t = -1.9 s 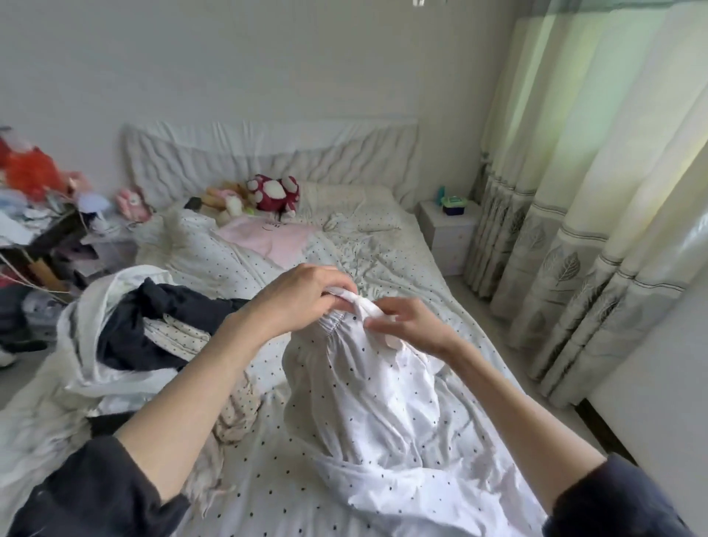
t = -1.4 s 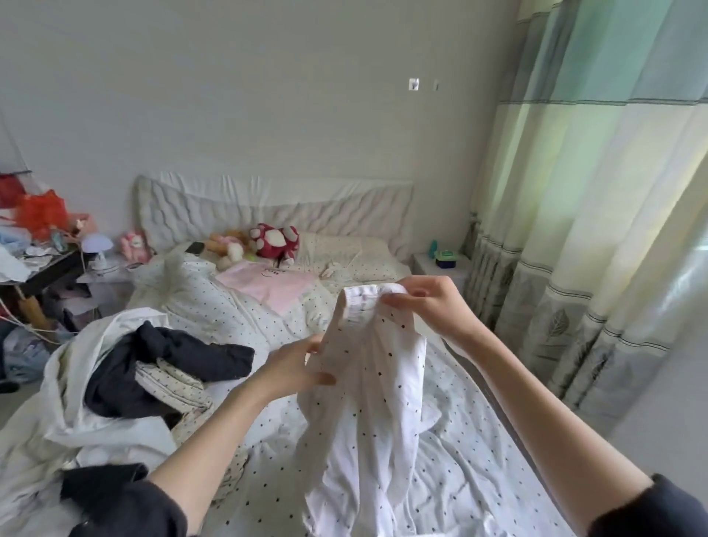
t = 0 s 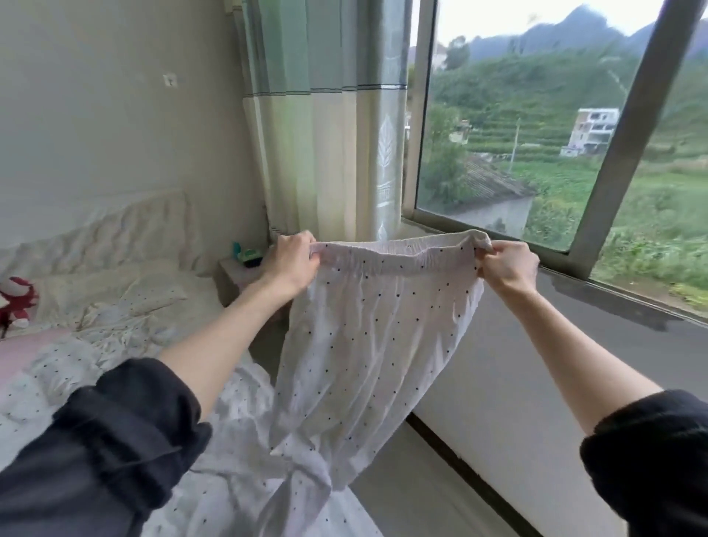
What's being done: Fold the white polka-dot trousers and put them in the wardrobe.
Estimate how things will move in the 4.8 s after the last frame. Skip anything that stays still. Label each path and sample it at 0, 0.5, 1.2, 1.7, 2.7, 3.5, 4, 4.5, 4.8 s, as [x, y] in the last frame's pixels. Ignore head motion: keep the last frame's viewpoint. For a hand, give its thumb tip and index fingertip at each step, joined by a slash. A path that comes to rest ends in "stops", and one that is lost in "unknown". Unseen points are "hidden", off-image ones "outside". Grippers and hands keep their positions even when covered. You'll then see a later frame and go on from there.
white polka-dot trousers: [360, 360] [539, 271] [565, 340] [486, 334] outside outside outside outside [174, 536]
left hand: [311, 249]/[309, 252] [476, 80]/[490, 71] [479, 198]/[498, 196] [398, 217]/[404, 221] unknown
right hand: [481, 248]/[473, 257] outside outside [565, 142]/[563, 145] outside outside outside [278, 463]/[278, 468] [268, 421]/[269, 407]

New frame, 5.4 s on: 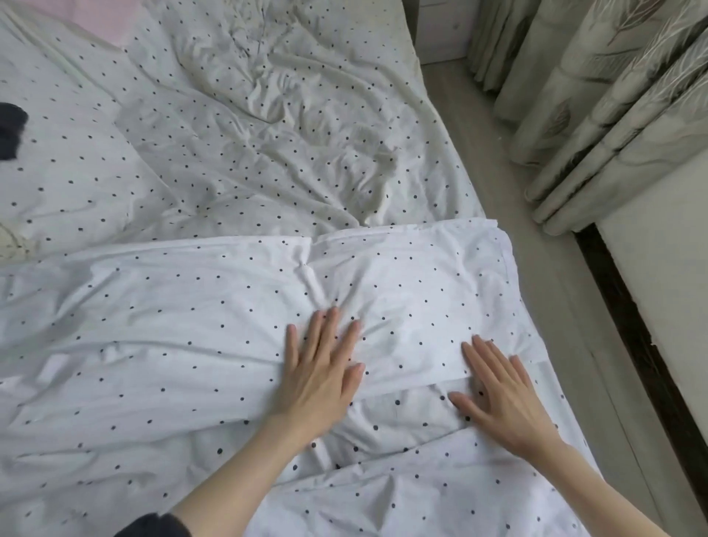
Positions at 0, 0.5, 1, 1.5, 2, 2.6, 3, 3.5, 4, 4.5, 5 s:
white polka-dot trousers: [232, 360] [249, 386] [146, 417] [30, 508] outside [196, 456] [248, 429] [266, 437] [215, 429] [189, 468] [193, 457]
left hand: [359, 366]/[354, 326] [352, 414]/[401, 364] outside outside/[322, 534] outside outside outside/[471, 533] outside outside outside outside
right hand: [452, 389]/[465, 338] [542, 377]/[525, 346] outside/[426, 495] outside outside [561, 486]/[581, 458] outside outside outside outside outside

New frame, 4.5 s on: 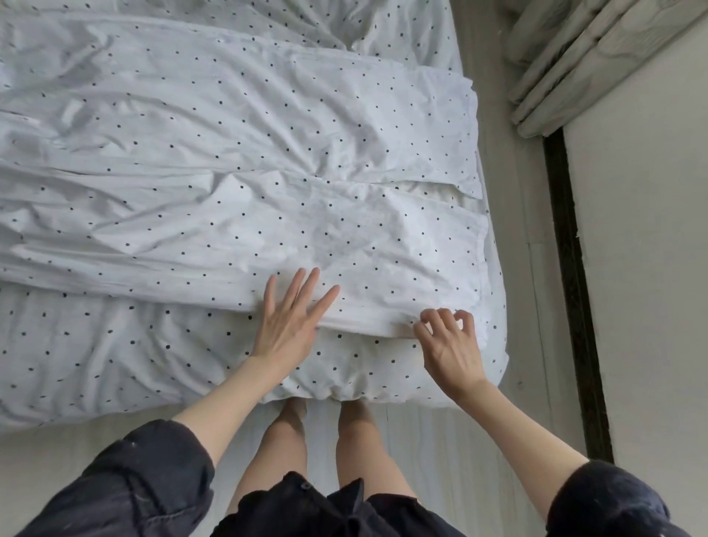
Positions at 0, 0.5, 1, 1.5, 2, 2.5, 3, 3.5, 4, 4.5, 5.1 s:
white polka-dot trousers: [199, 177] [200, 181] [196, 193] [126, 173] [44, 159] outside [115, 100] [143, 121] [226, 121] [256, 137] [257, 129]
left hand: [298, 335]/[326, 291] [288, 348]/[325, 311] [142, 320]/[165, 281] outside outside outside outside [169, 80]/[185, 64] [233, 77]/[244, 64] [248, 67]/[238, 65] [244, 32]/[230, 25]
right hand: [453, 350]/[429, 337] [431, 353]/[421, 337] [247, 307]/[250, 278] [40, 290]/[47, 249] [38, 287]/[27, 248] [93, 113]/[104, 124] [130, 16]/[147, 26] [306, 150]/[305, 126] [440, 123]/[439, 128] [442, 149]/[441, 155] [445, 59]/[456, 53]

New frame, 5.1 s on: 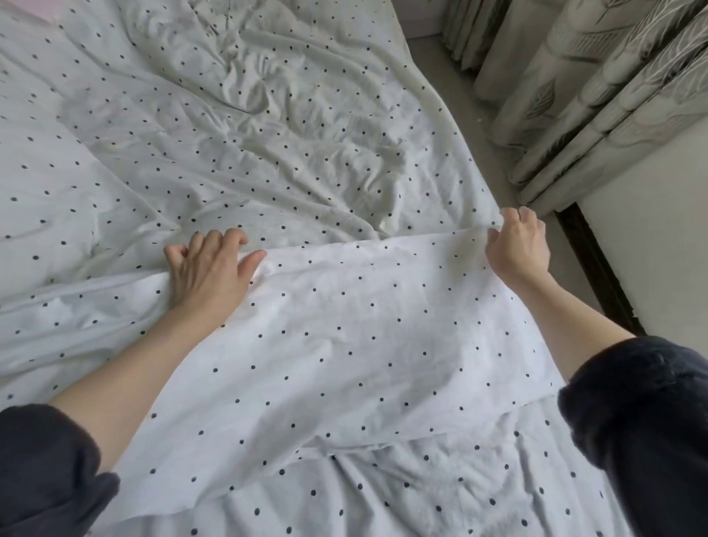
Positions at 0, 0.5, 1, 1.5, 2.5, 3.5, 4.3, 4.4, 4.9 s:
white polka-dot trousers: [288, 360] [239, 374] [139, 395] outside outside [155, 406] [154, 426] [230, 409] [344, 378]
left hand: [257, 251]/[237, 243] [114, 304]/[112, 268] outside outside outside outside outside [58, 395]/[52, 333] [169, 373]/[156, 348]
right hand: [499, 227]/[506, 213] [395, 275]/[402, 257] [44, 374]/[68, 332] outside outside [86, 434]/[111, 387] [98, 414]/[92, 408] [185, 383]/[158, 390] [284, 397]/[298, 341]

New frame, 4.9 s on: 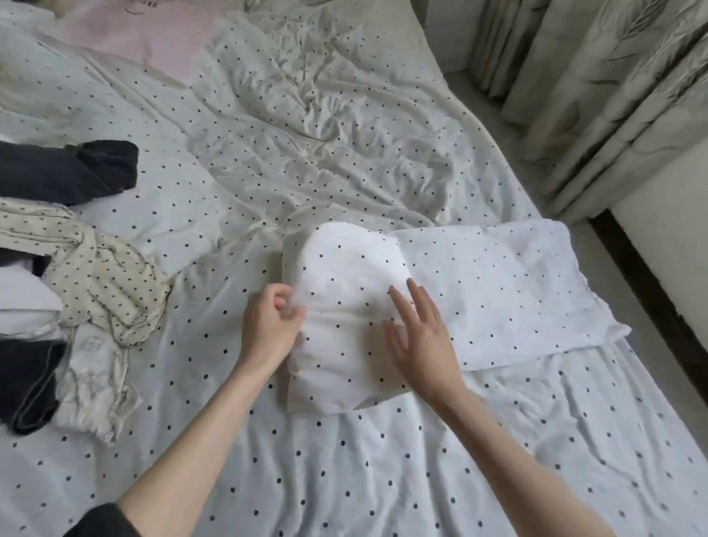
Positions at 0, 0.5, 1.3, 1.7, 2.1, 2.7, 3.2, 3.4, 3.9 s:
white polka-dot trousers: [426, 310] [410, 308] [521, 288] [506, 288] [477, 289] [528, 292] [510, 299] [504, 303] [509, 305]
left hand: [303, 307]/[293, 292] [310, 332]/[300, 316] [532, 287]/[512, 267] [445, 298]/[423, 298] [427, 295]/[419, 278] [555, 287]/[529, 262] [512, 359]/[500, 299] [507, 361]/[494, 308] [459, 289]/[449, 286]
right hand: [386, 320]/[392, 285] [359, 330]/[358, 300] [566, 289]/[535, 291] [520, 311]/[509, 283] [480, 335]/[469, 294] [595, 265]/[550, 280] [532, 329]/[530, 299] [524, 335]/[517, 309] [546, 288]/[545, 301]

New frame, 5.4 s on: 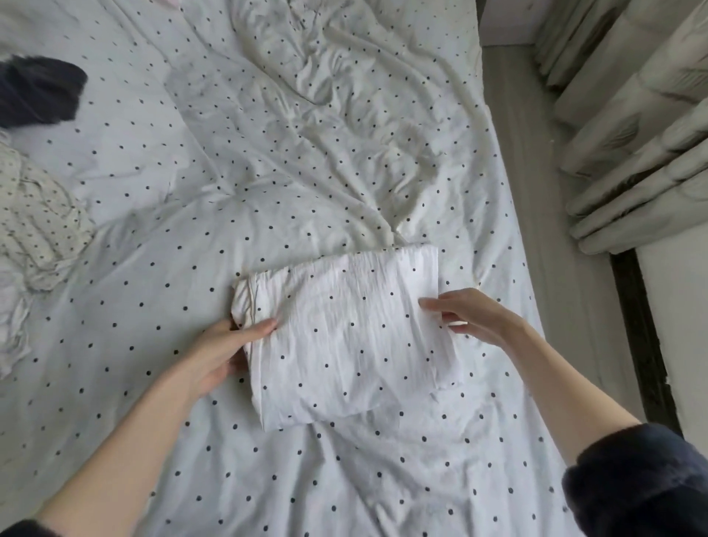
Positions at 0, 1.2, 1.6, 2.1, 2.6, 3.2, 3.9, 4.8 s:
white polka-dot trousers: [348, 335] [376, 351] [506, 468] hidden hidden hidden hidden hidden
left hand: [280, 324]/[274, 317] [294, 340]/[294, 334] [371, 382]/[372, 365] unknown
right hand: [416, 304]/[458, 302] [455, 342]/[464, 341] outside/[691, 536] unknown

